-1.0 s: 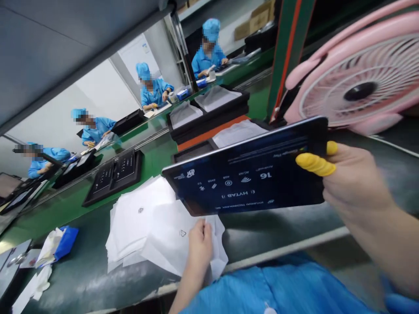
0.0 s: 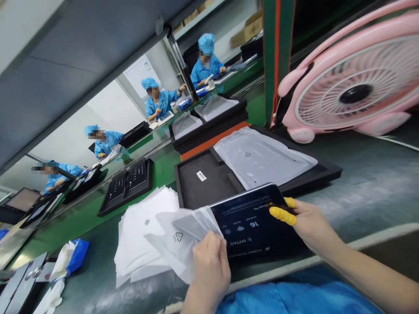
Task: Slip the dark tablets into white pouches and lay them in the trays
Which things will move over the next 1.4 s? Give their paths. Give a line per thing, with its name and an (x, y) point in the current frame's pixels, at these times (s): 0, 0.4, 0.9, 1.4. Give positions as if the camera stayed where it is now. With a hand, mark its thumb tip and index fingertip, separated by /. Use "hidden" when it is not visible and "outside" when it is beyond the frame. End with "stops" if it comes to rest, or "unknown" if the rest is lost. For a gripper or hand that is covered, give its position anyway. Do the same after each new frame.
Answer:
dark tablet with printed screen film: (240, 218) (233, 214) (236, 204) (214, 222)
white pouch: (183, 237) (176, 218) (185, 203) (213, 222)
left hand: (218, 241)/(225, 256) (213, 215)/(211, 230) (228, 222)/(230, 235) (276, 236)/(281, 251)

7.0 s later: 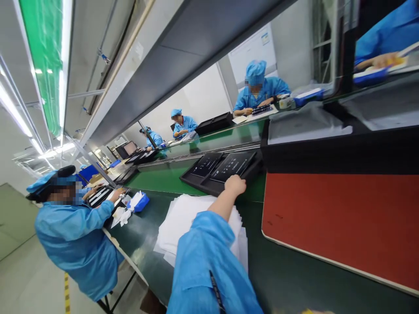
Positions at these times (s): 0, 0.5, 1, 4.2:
black two-slot tray: hidden (221, 211) (322, 262) outside
dark tablet with printed screen film: hidden (239, 202) (374, 244) outside
dark tablet with printed screen film: hidden (208, 188) (255, 202) (312, 220)
white pouch: (187, 222) (187, 222) (187, 222) (270, 289)

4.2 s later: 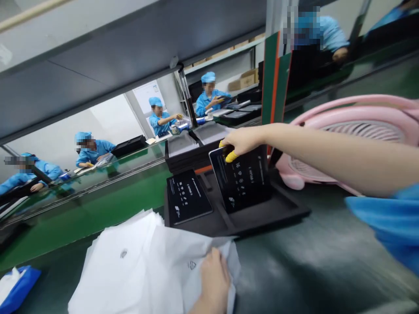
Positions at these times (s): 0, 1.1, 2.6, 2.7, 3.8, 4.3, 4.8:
dark tablet with printed screen film: (242, 177) (261, 279) hidden (215, 259) (259, 256) (231, 189) hidden
white pouch: (190, 266) (199, 283) (220, 272) (233, 272) (274, 266) (235, 190) hidden
left hand: (224, 257)/(222, 263) (178, 243)/(181, 248) (303, 311)/outside (285, 301)/(279, 301) (225, 244)/(218, 235) (212, 178)/(211, 178) unknown
right hand: (221, 161)/(226, 153) (325, 307)/(317, 296) unknown

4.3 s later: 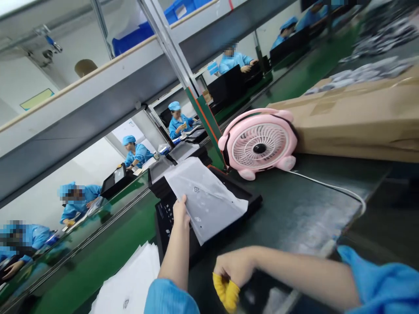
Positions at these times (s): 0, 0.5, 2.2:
dark tablet with printed screen film: (206, 199) hidden (218, 198)
white pouch: (206, 199) hidden (218, 198)
white pouch: (128, 288) (128, 288) (113, 303)
right hand: (218, 293)/(218, 281) (220, 269)/(226, 274) (149, 196)/(154, 192)

